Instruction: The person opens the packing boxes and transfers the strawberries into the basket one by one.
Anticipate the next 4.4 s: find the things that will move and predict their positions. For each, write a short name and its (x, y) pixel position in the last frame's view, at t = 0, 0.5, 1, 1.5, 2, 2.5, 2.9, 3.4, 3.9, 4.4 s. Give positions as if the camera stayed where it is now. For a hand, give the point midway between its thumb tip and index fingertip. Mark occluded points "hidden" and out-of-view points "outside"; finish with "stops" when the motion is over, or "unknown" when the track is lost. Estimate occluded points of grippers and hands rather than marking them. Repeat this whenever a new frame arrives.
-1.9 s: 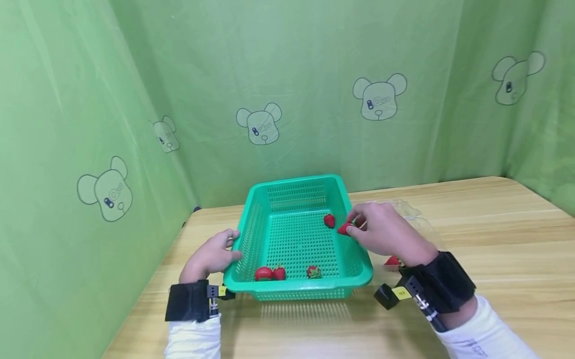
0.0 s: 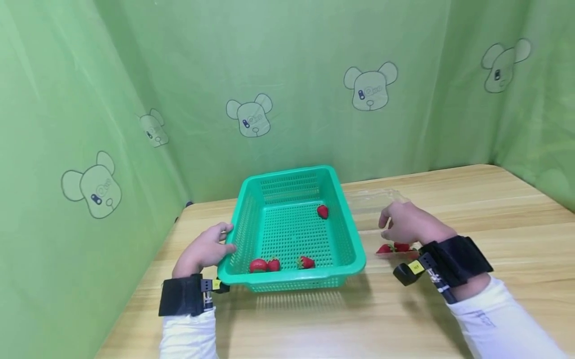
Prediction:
red strawberry: (385, 249) (385, 249) (381, 246) (377, 242) (375, 232) (373, 228) (371, 222) (370, 218) (368, 215) (367, 214)
right hand: (393, 233) (397, 248) unknown

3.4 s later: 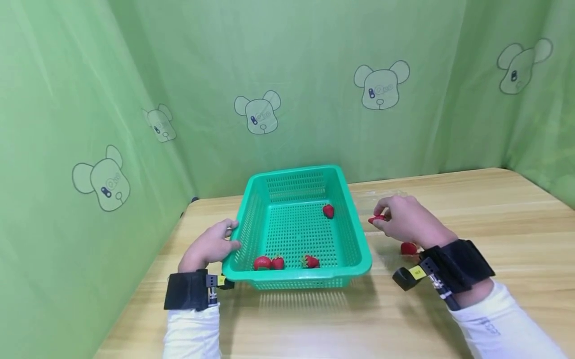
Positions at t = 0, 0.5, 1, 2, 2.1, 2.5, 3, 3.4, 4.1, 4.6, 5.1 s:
red strawberry: (377, 219) (376, 217) (375, 215) (372, 213) (371, 213) (370, 213) (366, 215) (362, 217) (354, 218) (348, 220) (342, 223)
right hand: (387, 223) (385, 220) (383, 218) (381, 215) (380, 215) (379, 215) (375, 217) (371, 218) (364, 220) (359, 223) (354, 225)

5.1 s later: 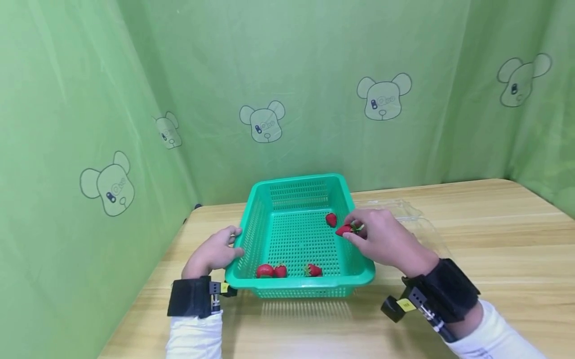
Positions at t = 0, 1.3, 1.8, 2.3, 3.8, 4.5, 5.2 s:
red strawberry: (345, 230) (319, 260) stops
red strawberry: (412, 259) (412, 259) (412, 259) (412, 259) (394, 246) (392, 243) (390, 240)
right hand: (357, 233) (378, 218) (390, 221) (407, 237) (403, 253) (400, 248) (397, 241)

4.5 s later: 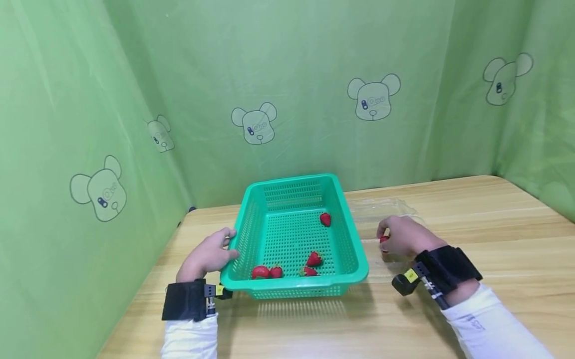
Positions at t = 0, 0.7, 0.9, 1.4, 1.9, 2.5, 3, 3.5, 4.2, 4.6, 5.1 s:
red strawberry: (385, 240) (382, 237) (381, 236) (379, 231) (378, 229) (375, 226) (373, 223) (370, 221) (362, 222) (357, 225) (352, 227)
right hand: (393, 245) (389, 238) (388, 236) (387, 230) (384, 228) (381, 225) (379, 223) (377, 221) (371, 222) (365, 224) (361, 227)

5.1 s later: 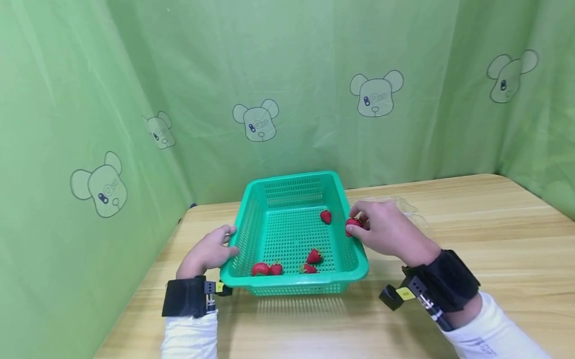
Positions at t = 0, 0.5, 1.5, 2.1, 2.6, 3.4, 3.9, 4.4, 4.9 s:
red strawberry: (353, 225) (341, 234) (328, 264) stops
red strawberry: (411, 249) (411, 249) (411, 249) hidden hidden (389, 219) (381, 215) (367, 216) (341, 228)
right hand: (362, 226) (358, 223) (409, 231) (410, 247) (412, 241) (394, 223) (385, 218) (371, 219) (353, 225)

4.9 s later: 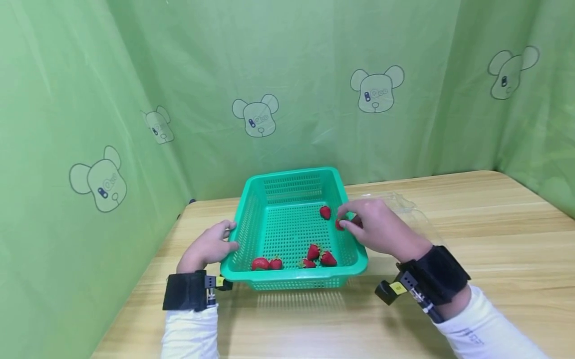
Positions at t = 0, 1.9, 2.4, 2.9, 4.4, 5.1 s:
red strawberry: (341, 223) (330, 249) stops
red strawberry: hidden hidden (411, 253) (402, 242) (370, 216) (348, 223)

